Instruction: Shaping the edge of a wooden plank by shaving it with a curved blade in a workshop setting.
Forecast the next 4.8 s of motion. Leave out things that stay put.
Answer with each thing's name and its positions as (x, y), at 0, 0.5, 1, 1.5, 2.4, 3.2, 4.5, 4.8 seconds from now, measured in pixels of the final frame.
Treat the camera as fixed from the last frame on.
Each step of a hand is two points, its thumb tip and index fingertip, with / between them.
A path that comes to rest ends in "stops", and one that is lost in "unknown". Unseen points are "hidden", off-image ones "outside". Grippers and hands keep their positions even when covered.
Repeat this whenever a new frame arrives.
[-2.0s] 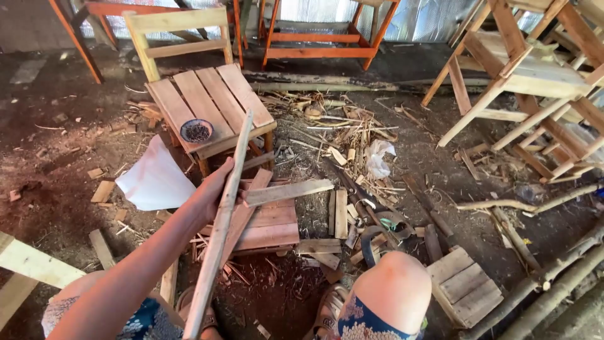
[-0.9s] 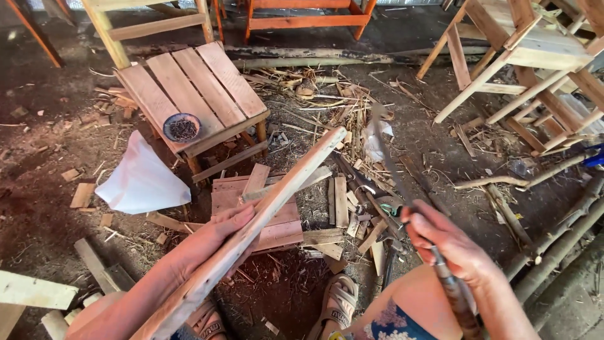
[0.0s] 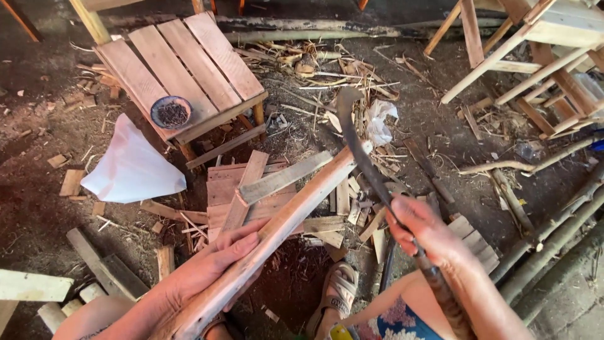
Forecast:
long wooden plank: (257, 251) (256, 254) (255, 255) (250, 255) (242, 255) (237, 265) (237, 258) (233, 258)
curved billhook blade with wooden handle: (394, 211) (392, 213) (387, 212) (382, 212) (359, 225) (394, 202) (376, 210) (370, 210)
left hand: (254, 240)/(273, 224) (256, 243)/(273, 225) (257, 245)/(267, 226) (252, 243)/(264, 223) (240, 240)/(270, 225) (242, 254)/(258, 228) (240, 257)/(255, 223) (239, 256)/(255, 222)
right hand: (393, 213)/(392, 228) (392, 215)/(393, 231) (387, 208)/(386, 226) (381, 207)/(366, 210) (364, 223)/(352, 226) (387, 198)/(391, 214) (371, 210)/(376, 222) (362, 218)/(362, 225)

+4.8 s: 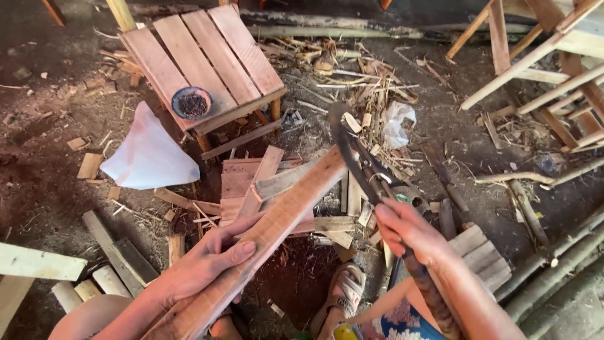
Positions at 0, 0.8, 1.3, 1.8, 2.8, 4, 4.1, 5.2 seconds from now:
long wooden plank: (247, 251) (240, 252) (240, 250) (240, 254) (237, 257) (206, 254) (201, 246) (220, 264)
curved billhook blade with wooden handle: (383, 213) (370, 227) (363, 225) (372, 219) (395, 201) (365, 209) (370, 208) (359, 209)
left hand: (254, 250)/(270, 218) (249, 246)/(264, 213) (250, 245)/(267, 211) (250, 241)/(267, 211) (241, 247)/(261, 218) (244, 218)/(270, 220) (197, 236)/(247, 214) (235, 270)/(271, 232)
right hand: (375, 221)/(374, 228) (368, 230)/(364, 237) (364, 226)/(356, 221) (372, 230)/(371, 238) (391, 196)/(396, 209) (363, 200)/(361, 217) (367, 201)/(367, 217) (354, 206)/(357, 221)

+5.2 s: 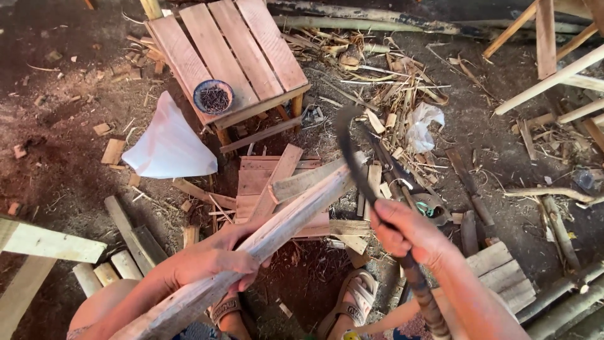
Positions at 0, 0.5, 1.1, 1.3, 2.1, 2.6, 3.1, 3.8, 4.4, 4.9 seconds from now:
long wooden plank: (236, 260) (243, 255) (248, 255) (249, 260) (251, 253) (252, 252) (251, 254) (246, 255) (249, 267) (239, 265)
curved billhook blade with wooden handle: (379, 213) (361, 232) (394, 207) (368, 224) (354, 235) (350, 236) (381, 210) (352, 229) (384, 209) (346, 228)
left hand: (251, 269)/(288, 231) (251, 268)/(288, 221) (246, 275)/(283, 218) (250, 277)/(286, 219) (251, 273)/(283, 216) (253, 272)/(283, 212) (250, 273)/(280, 214) (251, 272)/(275, 223) (251, 282)/(280, 228) (241, 285)/(269, 231)
right hand: (375, 210)/(377, 226) (359, 228)/(362, 246) (391, 199)/(390, 213) (366, 221)/(370, 236) (355, 231)/(360, 249) (352, 232)/(357, 247) (374, 200)/(375, 213) (346, 223)/(352, 238) (374, 198)/(376, 214) (345, 218)/(349, 234)

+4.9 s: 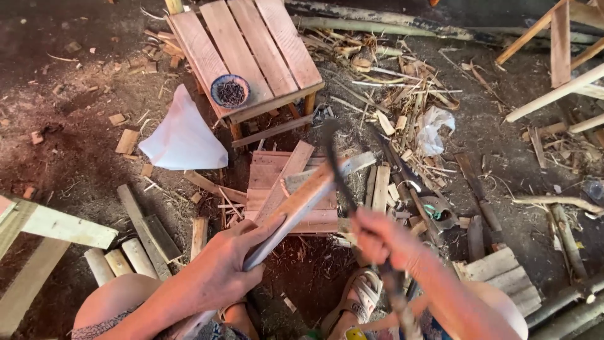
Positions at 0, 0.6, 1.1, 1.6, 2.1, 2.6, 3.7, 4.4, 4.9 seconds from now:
long wooden plank: (259, 251) (259, 250) (262, 254) (260, 253) (260, 253) (259, 253) (252, 256) (195, 266) (209, 271)
curved billhook blade with wooden handle: (361, 223) (347, 236) (358, 227) (363, 221) (361, 219) (358, 228) (383, 212) (384, 217) (364, 215)
left hand: (261, 270)/(288, 220) (265, 266)/(286, 218) (263, 273)/(290, 226) (262, 270)/(289, 223) (265, 271)/(289, 223) (266, 268)/(288, 221) (267, 252)/(284, 214) (239, 194)/(264, 219) (269, 201)/(285, 224)
right hand: (360, 213)/(364, 228) (346, 230)/(351, 248) (353, 220)/(360, 235) (360, 215)/(364, 230) (359, 213)/(362, 227) (355, 224)/(360, 239) (382, 202)/(380, 217) (383, 209)/(380, 224) (362, 205)/(360, 219)

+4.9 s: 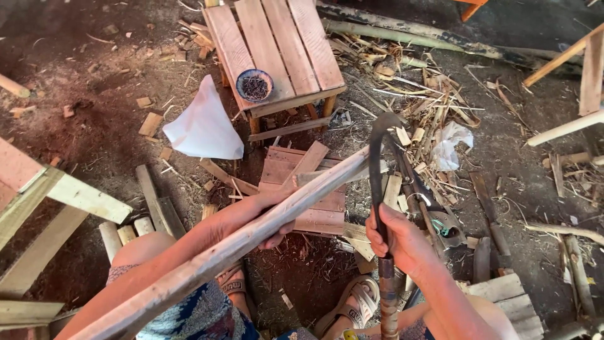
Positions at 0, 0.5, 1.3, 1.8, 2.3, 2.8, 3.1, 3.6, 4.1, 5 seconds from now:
long wooden plank: (226, 249) (255, 239) (267, 232) (271, 229) (273, 231) (280, 231) (283, 227) (279, 233) (283, 232) (259, 229)
curved billhook blade with wooden handle: (379, 217) (366, 219) (361, 217) (371, 213) (387, 209) (367, 221) (393, 206) (365, 216) (368, 217) (380, 211)
left hand: (290, 191)/(303, 215) (296, 225)/(320, 187) (292, 232)/(318, 187) (294, 231)/(322, 190) (291, 236)/(319, 195) (287, 243)/(321, 194) (291, 247)/(314, 201) (286, 248)/(311, 207) (288, 249)/(314, 210) (290, 203)/(305, 181)
right hand: (379, 207)/(375, 221) (365, 212)/(361, 230) (364, 212)/(367, 227) (372, 211)/(370, 228) (384, 202)/(384, 218) (370, 215)/(371, 231) (394, 197)/(390, 211) (366, 212)/(363, 228) (372, 210)/(371, 225) (382, 200)/(374, 218)

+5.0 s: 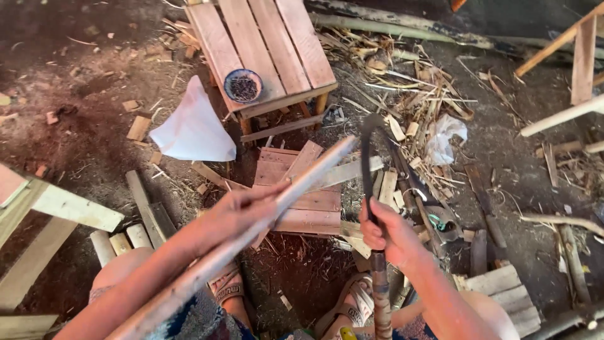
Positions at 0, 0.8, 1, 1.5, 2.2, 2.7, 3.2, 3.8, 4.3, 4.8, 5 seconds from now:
long wooden plank: (243, 238) (220, 185) (182, 128) (147, 132) (170, 150) (150, 175) (156, 184) (148, 180) (100, 195) (110, 189) (100, 191)
curved billhook blade with wooden handle: (370, 210) (386, 209) (387, 214) (367, 203) (318, 179) (315, 184) (314, 192) (330, 197) (314, 183) (317, 196) (326, 190)
left hand: (274, 209)/(290, 185) (178, 106)/(198, 115) (161, 99)/(173, 102) (124, 112)/(169, 115) (86, 148)/(157, 132) (86, 177)/(161, 155) (92, 198)/(174, 167) (54, 215)/(137, 162) (21, 238)/(121, 177) outside/(62, 188) outside/(49, 190)
right hand: (371, 198)/(364, 217) (390, 205)/(381, 221) (391, 208)/(381, 222) (368, 196)/(358, 208) (322, 166)/(310, 185) (312, 178)/(309, 194) (309, 188)/(308, 204) (328, 193)/(330, 210) (307, 184)/(309, 202) (318, 187)/(319, 204) (323, 180)/(323, 197)

